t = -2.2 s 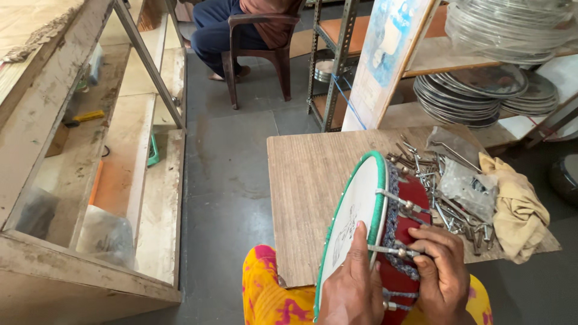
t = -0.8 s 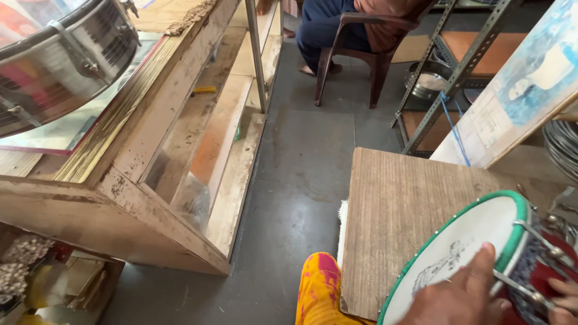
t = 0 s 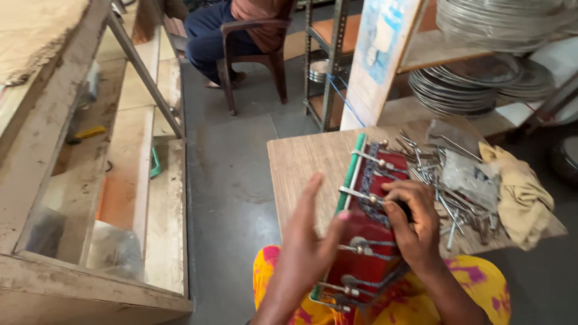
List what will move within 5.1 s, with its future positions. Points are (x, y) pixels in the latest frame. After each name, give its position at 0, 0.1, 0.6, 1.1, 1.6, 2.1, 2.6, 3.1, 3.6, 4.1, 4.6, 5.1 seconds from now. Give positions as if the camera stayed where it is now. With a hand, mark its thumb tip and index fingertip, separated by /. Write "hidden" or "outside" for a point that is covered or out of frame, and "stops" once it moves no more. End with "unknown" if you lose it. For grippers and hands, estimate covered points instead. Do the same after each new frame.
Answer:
red drum with green rim and metal tension hooks: (363, 221) (371, 223) (391, 230) (394, 229) (391, 226) (391, 226) (388, 227) (390, 229) stops
left hand: (336, 214)/(311, 177) (367, 215)/(340, 173) (370, 208)/(358, 181) (371, 208)/(358, 179) (373, 204)/(359, 175) (372, 203)/(352, 172) (371, 202)/(359, 184) (373, 204)/(360, 185) (377, 204)/(363, 186) stops
right hand: (390, 203)/(389, 198) (394, 203)/(394, 199) (407, 212)/(406, 203) (406, 209)/(409, 200) (407, 200)/(407, 189) (404, 199)/(407, 182) (400, 198)/(402, 190) (401, 203)/(404, 190) (404, 203)/(408, 189) (409, 197)/(410, 189) (405, 196)/(410, 187) (404, 203)/(406, 196)

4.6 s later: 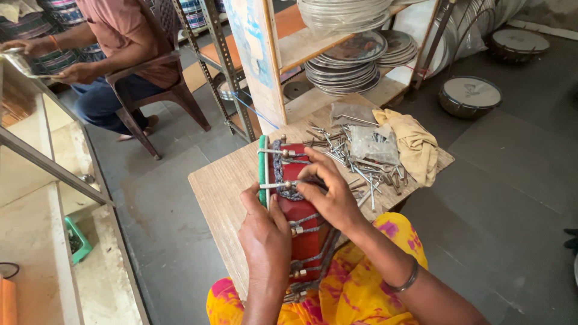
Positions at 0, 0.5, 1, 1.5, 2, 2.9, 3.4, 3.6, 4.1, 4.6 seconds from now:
left hand: (274, 197)/(259, 185) (275, 198)/(259, 185) (273, 199)/(258, 187) (272, 202)/(256, 188) (273, 203)/(257, 188) (275, 200)/(259, 185) (273, 206)/(257, 191) (269, 206)/(253, 191) (268, 210)/(251, 196) (268, 211)/(252, 197)
right hand: (301, 182)/(304, 172) (301, 188)/(302, 181) (301, 189)/(300, 182) (299, 192)/(300, 184) (292, 206)/(298, 178) (299, 218)/(298, 169) (288, 232)/(299, 175) (295, 197)/(292, 173) (295, 196)/(297, 190) (292, 201)/(295, 193)

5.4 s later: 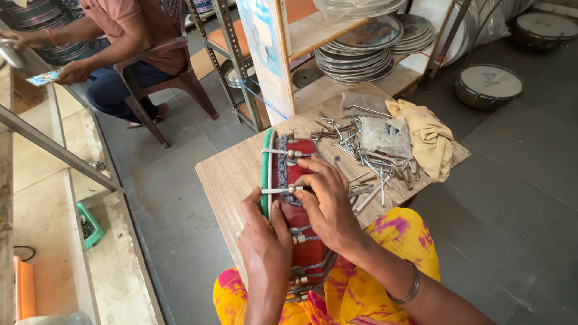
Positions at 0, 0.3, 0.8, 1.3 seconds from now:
red drum with green rim and metal tension hooks: (296, 215) (300, 213) (303, 215) (312, 216)
left hand: (275, 206)/(257, 191) (277, 179)/(254, 159) (280, 175)/(258, 148) (285, 186)/(266, 159)
right hand: (299, 194)/(300, 185) (300, 190)/(301, 180) (305, 206)/(306, 195) (311, 173)/(311, 160)

